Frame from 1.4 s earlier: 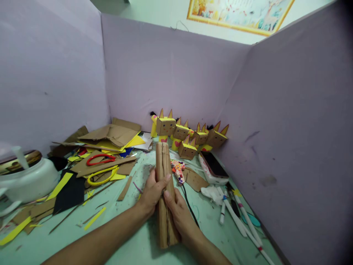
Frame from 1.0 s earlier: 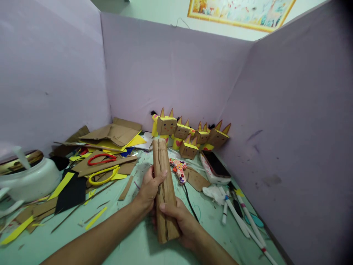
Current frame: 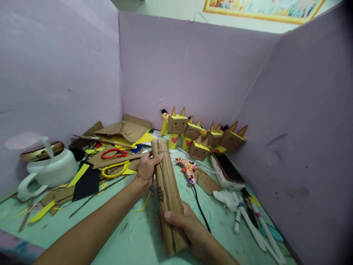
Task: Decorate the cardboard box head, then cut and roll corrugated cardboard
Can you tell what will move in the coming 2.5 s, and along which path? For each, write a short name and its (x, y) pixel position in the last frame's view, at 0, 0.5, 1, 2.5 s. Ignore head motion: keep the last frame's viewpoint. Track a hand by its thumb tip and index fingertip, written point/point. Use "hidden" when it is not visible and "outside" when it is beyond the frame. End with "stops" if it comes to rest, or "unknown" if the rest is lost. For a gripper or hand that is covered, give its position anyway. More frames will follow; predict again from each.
brown corrugated cardboard sheet: (168, 196) (172, 189) (171, 192) (187, 208)
left hand: (166, 154)/(161, 151) (173, 162)/(167, 158) (173, 162)/(165, 156) (190, 179)/(183, 170)
right hand: (166, 215)/(162, 200) (180, 196)/(173, 190) (179, 201)/(172, 189) (184, 212)/(171, 206)

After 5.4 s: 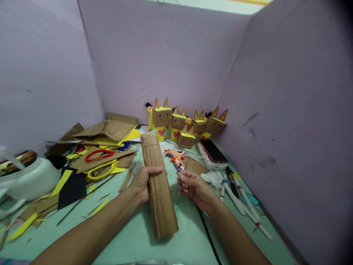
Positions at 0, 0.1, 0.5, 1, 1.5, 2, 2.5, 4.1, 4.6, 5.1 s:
brown corrugated cardboard sheet: hidden hidden (155, 179) (163, 183) (162, 182) (163, 182) (162, 182) (164, 186) (166, 193) (166, 191)
right hand: (178, 177)/(179, 178) (174, 186)/(171, 184) (166, 205)/(155, 197) (174, 195)/(162, 179) (155, 203)/(161, 178) (155, 204)/(162, 178) (151, 207)/(161, 177) (188, 156)/(184, 154) (162, 147)/(164, 144) (165, 150)/(163, 149)

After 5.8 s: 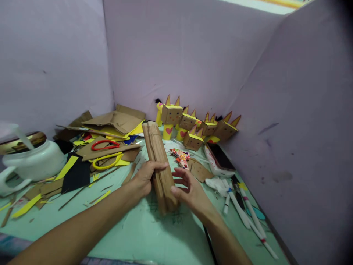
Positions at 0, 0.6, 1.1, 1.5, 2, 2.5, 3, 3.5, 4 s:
brown corrugated cardboard sheet: (170, 180) (168, 172) (167, 179) (169, 181) (175, 187) (182, 173) (194, 191) (177, 197) (167, 200)
right hand: (168, 188)/(173, 171) (176, 183)/(172, 168) (183, 185)/(177, 170) (203, 189)/(197, 172) (211, 185)/(202, 175) (219, 177)/(213, 174) (230, 195)/(224, 192) (220, 191)/(212, 188) (204, 187)/(211, 178)

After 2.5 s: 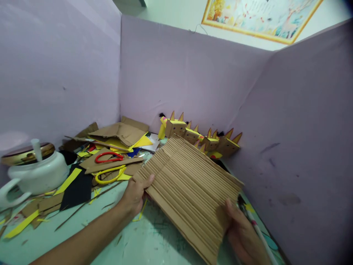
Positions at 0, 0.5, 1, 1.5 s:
brown corrugated cardboard sheet: (188, 191) (200, 212) (183, 219) (171, 221)
left hand: (158, 174)/(151, 168) (164, 193)/(161, 187) (153, 186)/(144, 197) outside/(153, 251)
right hand: (226, 198)/(220, 194) (239, 219)/(231, 215) (228, 214)/(218, 208) (211, 208)/(217, 198)

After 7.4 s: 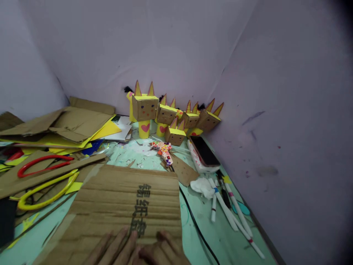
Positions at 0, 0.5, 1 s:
brown corrugated cardboard sheet: (124, 215) (128, 213) (131, 203)
right hand: (146, 255)/(141, 254) outside (153, 241)/(150, 247)

